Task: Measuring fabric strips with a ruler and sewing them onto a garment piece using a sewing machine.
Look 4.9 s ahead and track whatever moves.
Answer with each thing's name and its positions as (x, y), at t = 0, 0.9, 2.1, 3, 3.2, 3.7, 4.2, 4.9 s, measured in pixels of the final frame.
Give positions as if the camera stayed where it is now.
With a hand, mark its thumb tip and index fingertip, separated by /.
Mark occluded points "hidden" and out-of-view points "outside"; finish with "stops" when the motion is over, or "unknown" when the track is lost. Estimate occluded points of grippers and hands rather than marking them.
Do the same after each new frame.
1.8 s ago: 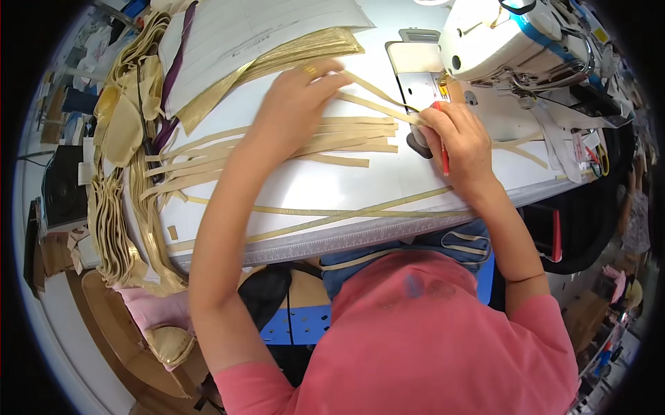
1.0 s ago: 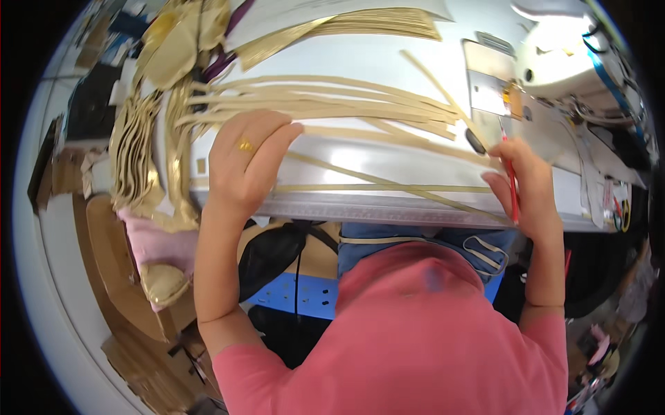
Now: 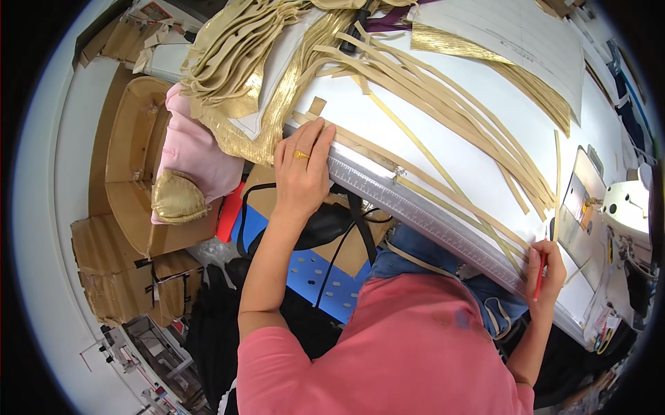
red pen: (541, 271) (401, 95) (350, 96) (387, 104) (493, 164) (511, 237) (502, 227) (497, 215)
beige fabric strip: (436, 187) (425, 176) (415, 170) (426, 171) (428, 183) (430, 188) (426, 184) (427, 178)
left hand: (318, 152)/(330, 126) (325, 155)/(336, 127) (327, 155)/(336, 128) (327, 152)/(338, 129) (309, 154)/(325, 129) (307, 153)/(326, 125) (306, 153)/(325, 124) (408, 214)/(432, 196)
right hand: (534, 250)/(535, 252) (372, 107)/(372, 108) (329, 110)/(334, 106) (360, 112)/(351, 107) (466, 159)/(446, 152) (490, 221)/(487, 212) (482, 214)/(481, 209) (476, 206)/(482, 206)

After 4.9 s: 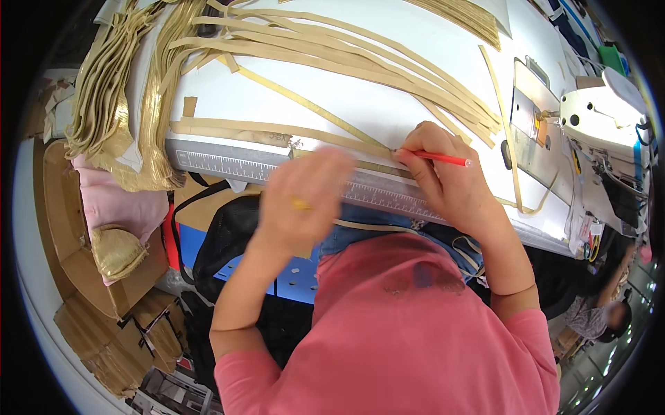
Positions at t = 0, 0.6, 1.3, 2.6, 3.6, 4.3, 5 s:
red pen: (432, 157) (437, 151) (486, 208) (489, 212) (510, 197) (515, 214) (505, 161)
beige fabric strip: (335, 139) (360, 146) (386, 155) (402, 162) hidden (419, 162) (383, 80)
right hand: (403, 154)/(410, 151) (408, 153)/(409, 152) (475, 195)/(477, 181) (482, 205)/(483, 191) (486, 185)/(487, 186) (503, 198)/(506, 189) (493, 148)/(506, 139)

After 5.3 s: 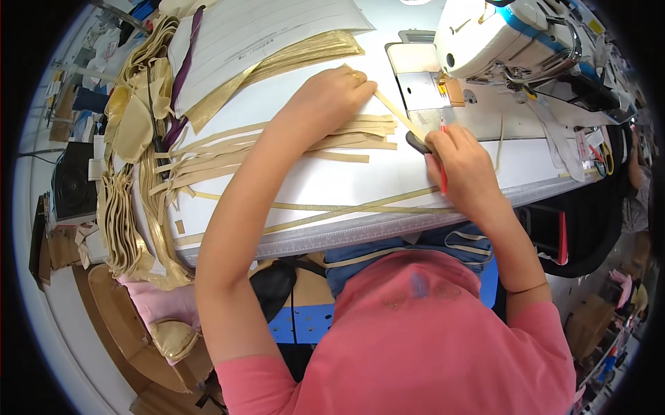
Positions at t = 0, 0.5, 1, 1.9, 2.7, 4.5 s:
red pen: (444, 158) (439, 156) (488, 171) (458, 183) (453, 185) (189, 205)
beige fabric strip: (418, 133) (417, 134) (360, 160) (287, 205) (305, 206) (256, 221)
left hand: (355, 96)/(362, 89) (358, 88)/(361, 84) (259, 162)/(262, 154) (230, 241)/(207, 227) (213, 248)/(195, 231) (233, 238)/(205, 226)
right hand: (432, 156)/(433, 142) (439, 156)/(436, 148) (460, 163)/(458, 166) (432, 176)/(444, 180) (435, 175)/(432, 165) (185, 222)/(190, 215)

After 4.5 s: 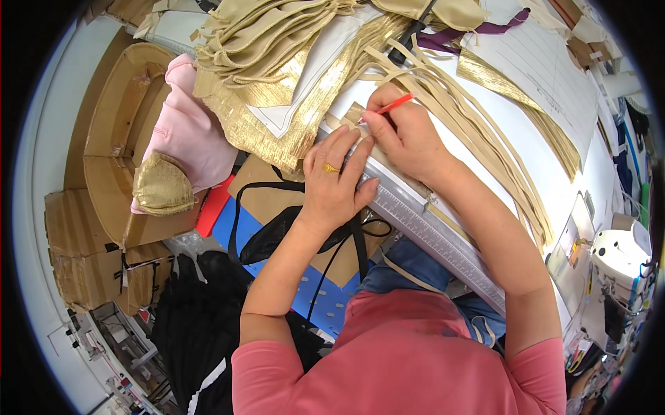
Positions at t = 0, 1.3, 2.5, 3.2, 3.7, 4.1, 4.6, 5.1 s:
red pen: (388, 108) (530, 255) (559, 276) (561, 304) (555, 299) (555, 312) (548, 302) (558, 271)
beige fabric strip: (436, 199) (447, 210) (480, 236) (485, 246) (490, 248) (494, 250) (490, 245) (482, 193)
left hand: (376, 177)/(369, 140) (359, 170)/(356, 134) (459, 255)/(475, 233) (450, 247)/(468, 229) unknown
right hand: (363, 115)/(371, 115) (495, 242)/(496, 242) (524, 261)/(525, 255) (530, 285)/(531, 286) (525, 284)/(527, 285) (526, 294)/(528, 290) (521, 285)/(528, 284) (535, 251)/(544, 248)

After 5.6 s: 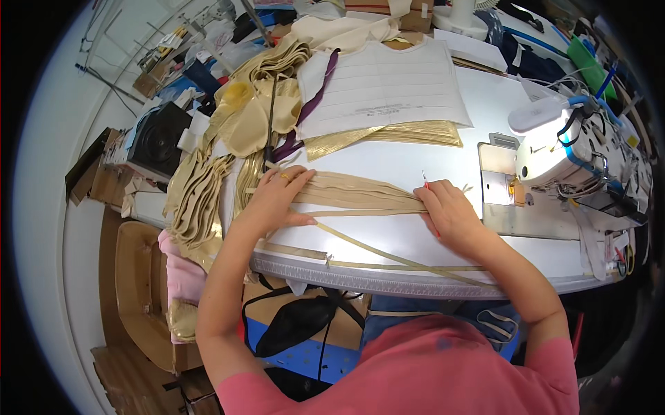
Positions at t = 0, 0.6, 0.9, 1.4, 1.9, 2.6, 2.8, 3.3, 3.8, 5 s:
red pen: (430, 201) (429, 195) (438, 119) (412, 115) (395, 112) (587, 268) (599, 257) (596, 236) stops
bundle of beige fabric strips: (355, 193) (359, 200) (364, 83) (352, 69) stops
white paper pattern: (382, 91) (382, 91) (382, 91) (394, 74) (386, 58) (433, 84) stops
stack of shiny gold fabric pieces: (387, 134) (387, 134) (387, 134) (382, 124) (361, 107) (374, 109) stops
beige fabric strip: hidden hidden hidden hidden hidden hidden hidden (443, 198) (469, 241) (468, 239)
left hand: (310, 223)/(312, 172) (292, 189)/(292, 182) (296, 57)/(301, 41) (371, 135)/(379, 97) (334, 94)/(337, 77) (324, 73)/(325, 70) (308, 57)/(309, 53) (429, 199)/(438, 193) (465, 276)/(471, 272) (456, 261)/(459, 242)
right hand: (424, 218)/(419, 194) (431, 209)/(429, 198) (437, 126)/(435, 107) (395, 127)/(406, 103) (387, 120)/(390, 96) (582, 264)/(587, 252) (597, 256)/(600, 246) (551, 252)/(548, 242) (480, 228)/(469, 217) (485, 206)/(474, 182)

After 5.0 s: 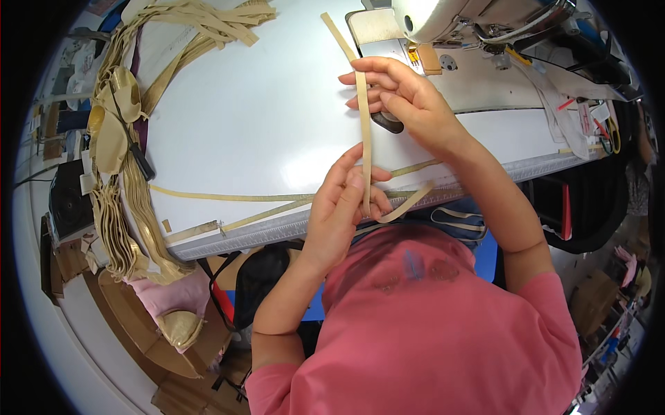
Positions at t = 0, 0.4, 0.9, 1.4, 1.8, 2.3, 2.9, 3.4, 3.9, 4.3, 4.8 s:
beige fabric strip: (367, 140) (359, 130) (336, 125) (387, 118) (388, 136) (382, 133) (378, 131) (378, 126) (377, 123) (376, 126) (375, 134)
left hand: (357, 174)/(362, 145) (367, 172)/(362, 137) (359, 142)/(342, 116) (345, 122)/(338, 87) (386, 134)/(382, 134) (379, 135)/(373, 131) (376, 134)/(370, 130) (375, 130)/(369, 126) (375, 126)/(370, 122) (375, 130)/(370, 125) (378, 138)/(373, 132)
right hand: (376, 90)/(350, 64) (360, 75)/(334, 54) (349, 81)/(337, 69) (386, 124)/(388, 133) (406, 149)/(406, 146) (406, 135)/(406, 134) (403, 134)/(403, 133) (404, 129)/(401, 127) (402, 112)/(396, 121) (392, 128)/(391, 125) (389, 140)/(389, 131)

